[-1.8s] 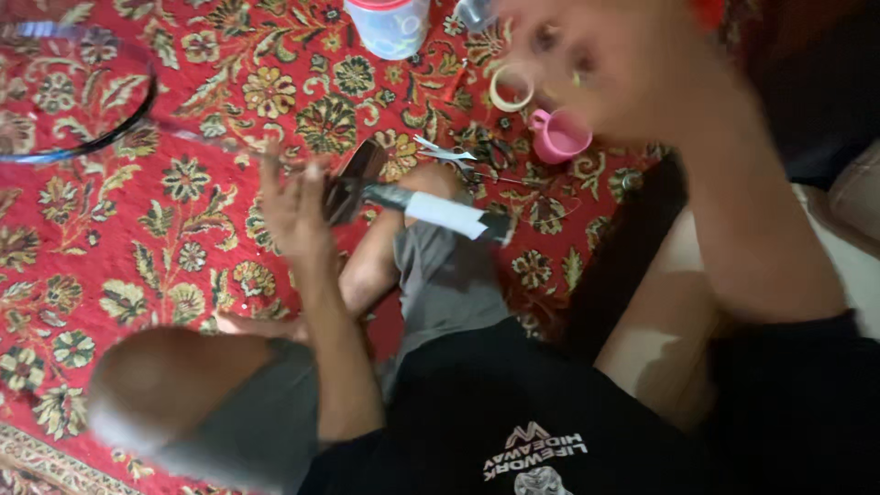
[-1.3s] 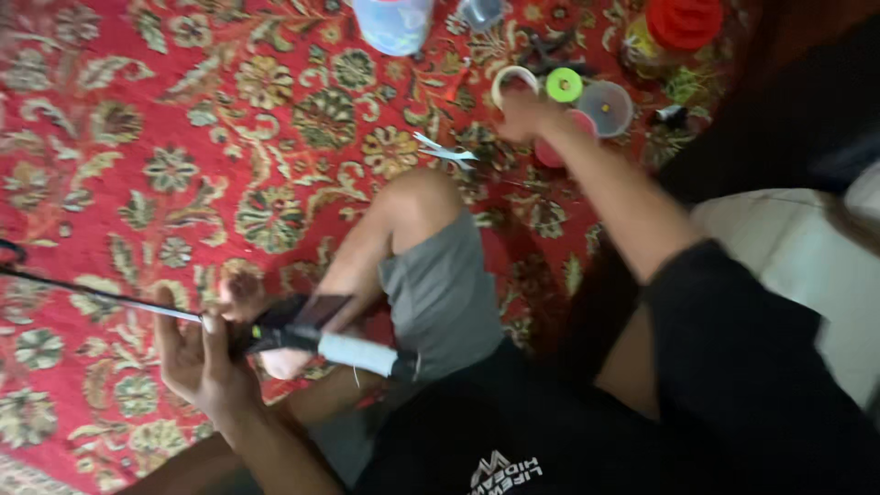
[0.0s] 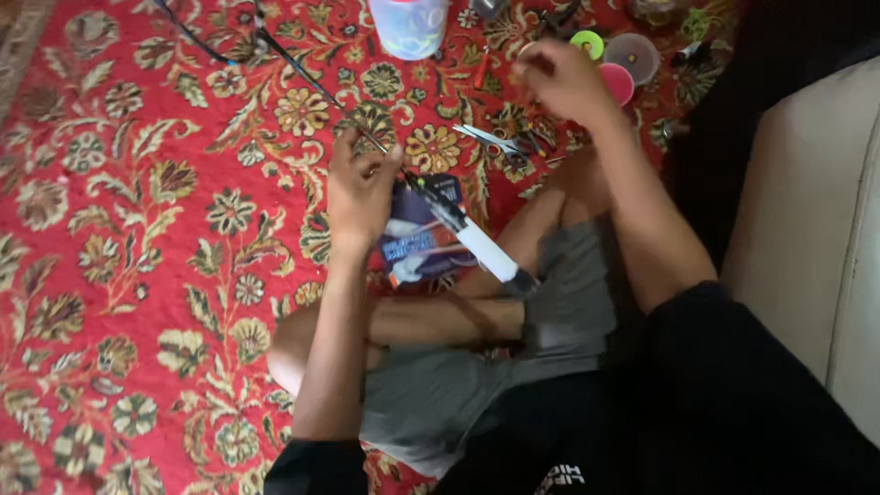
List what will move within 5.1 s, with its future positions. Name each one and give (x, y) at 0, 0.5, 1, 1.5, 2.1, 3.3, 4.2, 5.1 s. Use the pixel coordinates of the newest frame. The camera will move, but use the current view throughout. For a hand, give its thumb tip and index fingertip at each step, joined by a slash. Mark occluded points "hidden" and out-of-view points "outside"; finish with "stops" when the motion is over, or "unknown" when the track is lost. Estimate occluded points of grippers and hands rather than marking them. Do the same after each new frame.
blue and black badminton racket: (309, 83) (387, 104) (390, 116) (392, 125) stops
blue and orange printed card: (424, 231) (439, 210) (434, 204) (418, 217) (420, 212) (420, 207) (416, 201) (393, 209)
large black-handled scissors: (500, 143) (491, 136) (488, 128) (492, 134) (524, 93) (490, 129) stops
small black and orange scissors: (509, 143) (495, 134) (492, 123) (495, 129) (519, 86) (440, 185) (443, 183) (506, 115)
left hand: (397, 148)/(354, 126) (442, 157)/(415, 150) (434, 199)/(401, 162) (413, 210)/(402, 172) (445, 214)/(423, 166) (443, 216)/(421, 165) (443, 214)/(400, 145) (355, 248)/(357, 259)
right hand: (517, 64)/(518, 66) (499, 146)/(513, 130) (502, 132)/(502, 124) (502, 138)/(499, 125) (513, 89)/(513, 79) (440, 197)/(463, 201) (444, 196)/(463, 194) (513, 125)/(516, 128)

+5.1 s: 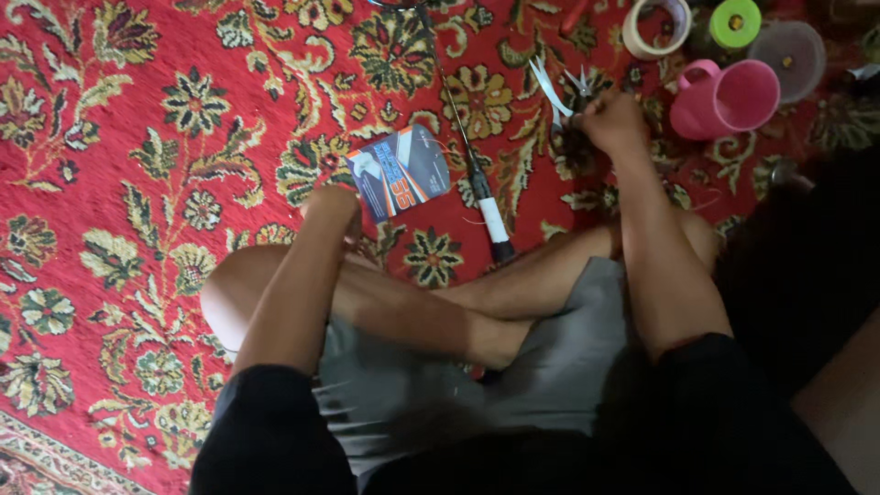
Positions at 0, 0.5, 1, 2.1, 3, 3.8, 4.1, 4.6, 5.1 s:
blue and black badminton racket: (424, 76) (424, 76) (424, 76) (465, 62) hidden (443, 52) (450, 66) (447, 72) (465, 86)
blue and orange printed card: (399, 173) (399, 173) (399, 173) (399, 173) (437, 131) (419, 154) stops
left hand: (342, 211)/(342, 222) (353, 251)/(343, 231) (353, 249)/(348, 229) (360, 236)/(353, 225) (427, 111)/(416, 93) (340, 35)/(352, 13) (346, 74)/(370, 62) (345, 86)/(362, 64) (352, 109)/(365, 86)
right hand: (588, 113)/(590, 118) (573, 122)/(588, 127) (583, 126)/(583, 129) (462, 167)/(460, 155) (586, 85)/(594, 81) (589, 122)/(602, 116) (598, 127)/(608, 120) (595, 131)/(600, 122) (594, 132)/(599, 125)

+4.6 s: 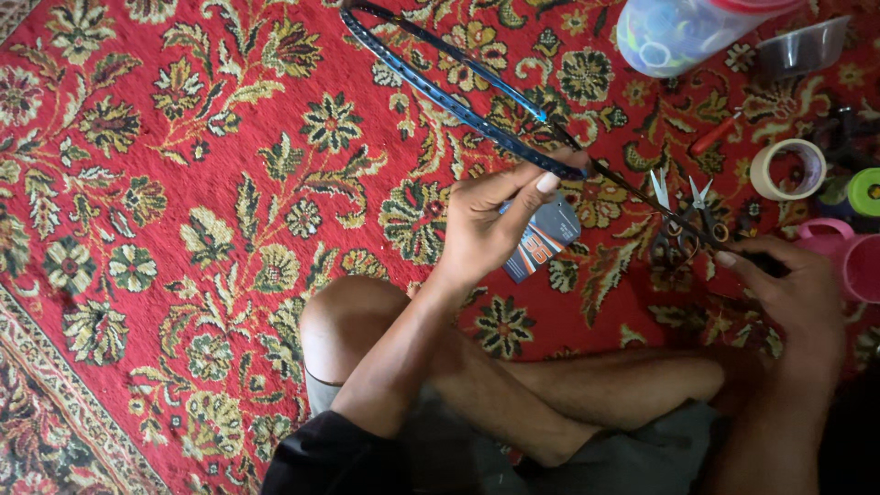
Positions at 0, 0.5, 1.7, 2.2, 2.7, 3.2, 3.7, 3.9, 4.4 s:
blue and black badminton racket: (605, 170) (620, 188) (688, 138) (692, 145) (710, 126) (631, 148) stops
black and yellow cutting pliers: (748, 220) (748, 220) (748, 220) (748, 220) (748, 220) (750, 230) (795, 247) (792, 251) (708, 238)
left hand: (553, 184)/(574, 168) (563, 211)/(583, 194) (508, 164)/(520, 158) (403, 82)/(453, 88) (460, 120)/(463, 171) (407, 122)/(433, 169) (388, 134)/(418, 176) (381, 132)/(418, 175) (403, 152)/(451, 200)
right hand: (722, 257)/(728, 249) (717, 256)/(723, 250) (770, 230)/(795, 231) (820, 214)/(868, 220) (815, 197)/(840, 190) (720, 242)/(745, 245) (793, 223)/(784, 221) (821, 247)/(814, 228) (686, 250)/(703, 207)

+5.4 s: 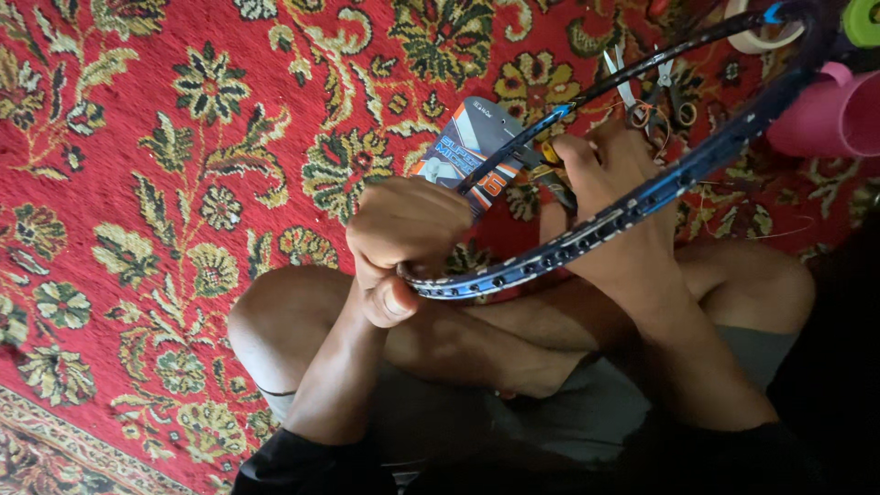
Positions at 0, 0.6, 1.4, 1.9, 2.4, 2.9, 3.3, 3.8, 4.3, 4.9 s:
blue and black badminton racket: (660, 58) (652, 70) (673, 61) outside (692, 8) (795, 77) (815, 71) (835, 67) (846, 71) (813, 69)
black and yellow cutting pliers: (550, 168) (553, 179) (566, 174) (592, 171) (640, 198) (640, 198) (640, 198) (640, 198) (640, 198) hidden
left hand: (401, 297)/(411, 275) (429, 331)/(433, 293) (419, 300)/(439, 281) (255, 112)/(336, 135) (282, 108)/(299, 63) (392, 93)/(435, 93) (411, 102)/(453, 94) (423, 129)/(472, 97) (439, 148)/(482, 121) (435, 101)/(472, 80)
right hand: (562, 198)/(564, 152) (554, 194)/(558, 184) (561, 190)/(566, 169) (593, 192)/(591, 173) (737, 47)/(710, 5) (867, 48)/(847, 52) (877, 46)/(863, 40) (866, 52)/(861, 27) (846, 58)/(848, 20) outside/(869, 30)

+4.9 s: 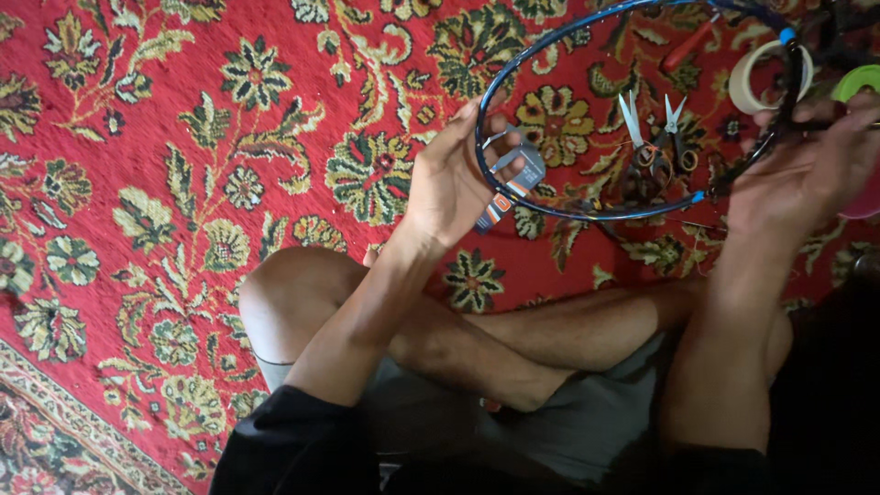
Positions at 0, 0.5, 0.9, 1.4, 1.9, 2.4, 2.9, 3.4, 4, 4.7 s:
blue and black badminton racket: (797, 125) (806, 127) (809, 114) (810, 74) (713, 48) (392, 24) (398, 10) (406, 19) (413, 14) (413, 6)
black and yellow cutting pliers: hidden hidden hidden hidden hidden (594, 210) (604, 225) (577, 215) (573, 223) (580, 220)
left hand: (468, 111)/(502, 98) (472, 109)/(493, 129) (479, 115)/(497, 153) (519, 177)/(531, 162) (609, 333)/(612, 326) (563, 203)/(563, 194) (565, 172)/(556, 162) (535, 171)/(547, 166) (535, 177)/(553, 169) (538, 180)/(554, 172)
right hand: (858, 118)/(849, 102) (856, 128)/(850, 94) (865, 116)/(822, 114) (862, 89)/(854, 57) (683, 29)/(651, 25) (583, 233)/(598, 197) (586, 239)/(622, 174) (585, 234)/(581, 166) (581, 237)/(572, 177) (594, 235)/(581, 172)

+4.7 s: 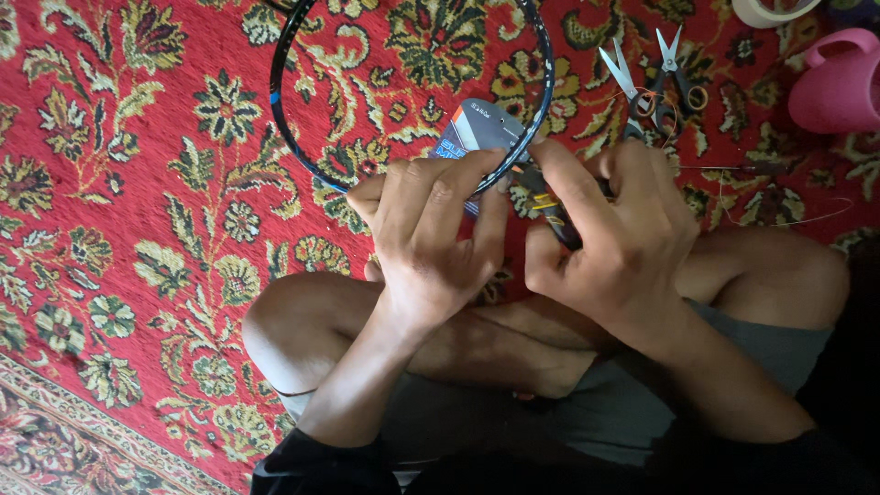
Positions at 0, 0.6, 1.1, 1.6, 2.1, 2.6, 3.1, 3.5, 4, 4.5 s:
blue and black badminton racket: (289, 11) (273, 11) (268, 10) (267, 10) (270, 6) (274, 10) (279, 4) (294, 9) (313, 23) (334, 9)
black and yellow cutting pliers: (546, 201) (555, 209) (549, 205) (552, 203) (549, 206) (556, 204) (593, 182) (590, 183) (590, 200) (595, 230)
left hand: (485, 169)/(499, 157) (491, 182)/(508, 166) (507, 186)/(504, 168) (514, 186)/(510, 165) (522, 190)/(512, 166) (526, 183)/(516, 166) (530, 190)/(510, 166) (528, 189)/(509, 170) (531, 192)/(535, 153) (543, 221)/(548, 178)
right hand: (566, 214)/(537, 147) (556, 218)/(531, 160) (543, 219)/(531, 181) (568, 204)/(549, 150) (540, 217)/(527, 177) (561, 210)/(543, 167) (596, 188)/(575, 122) (599, 191)/(572, 119) (622, 221)/(573, 142) (627, 235)/(589, 176)

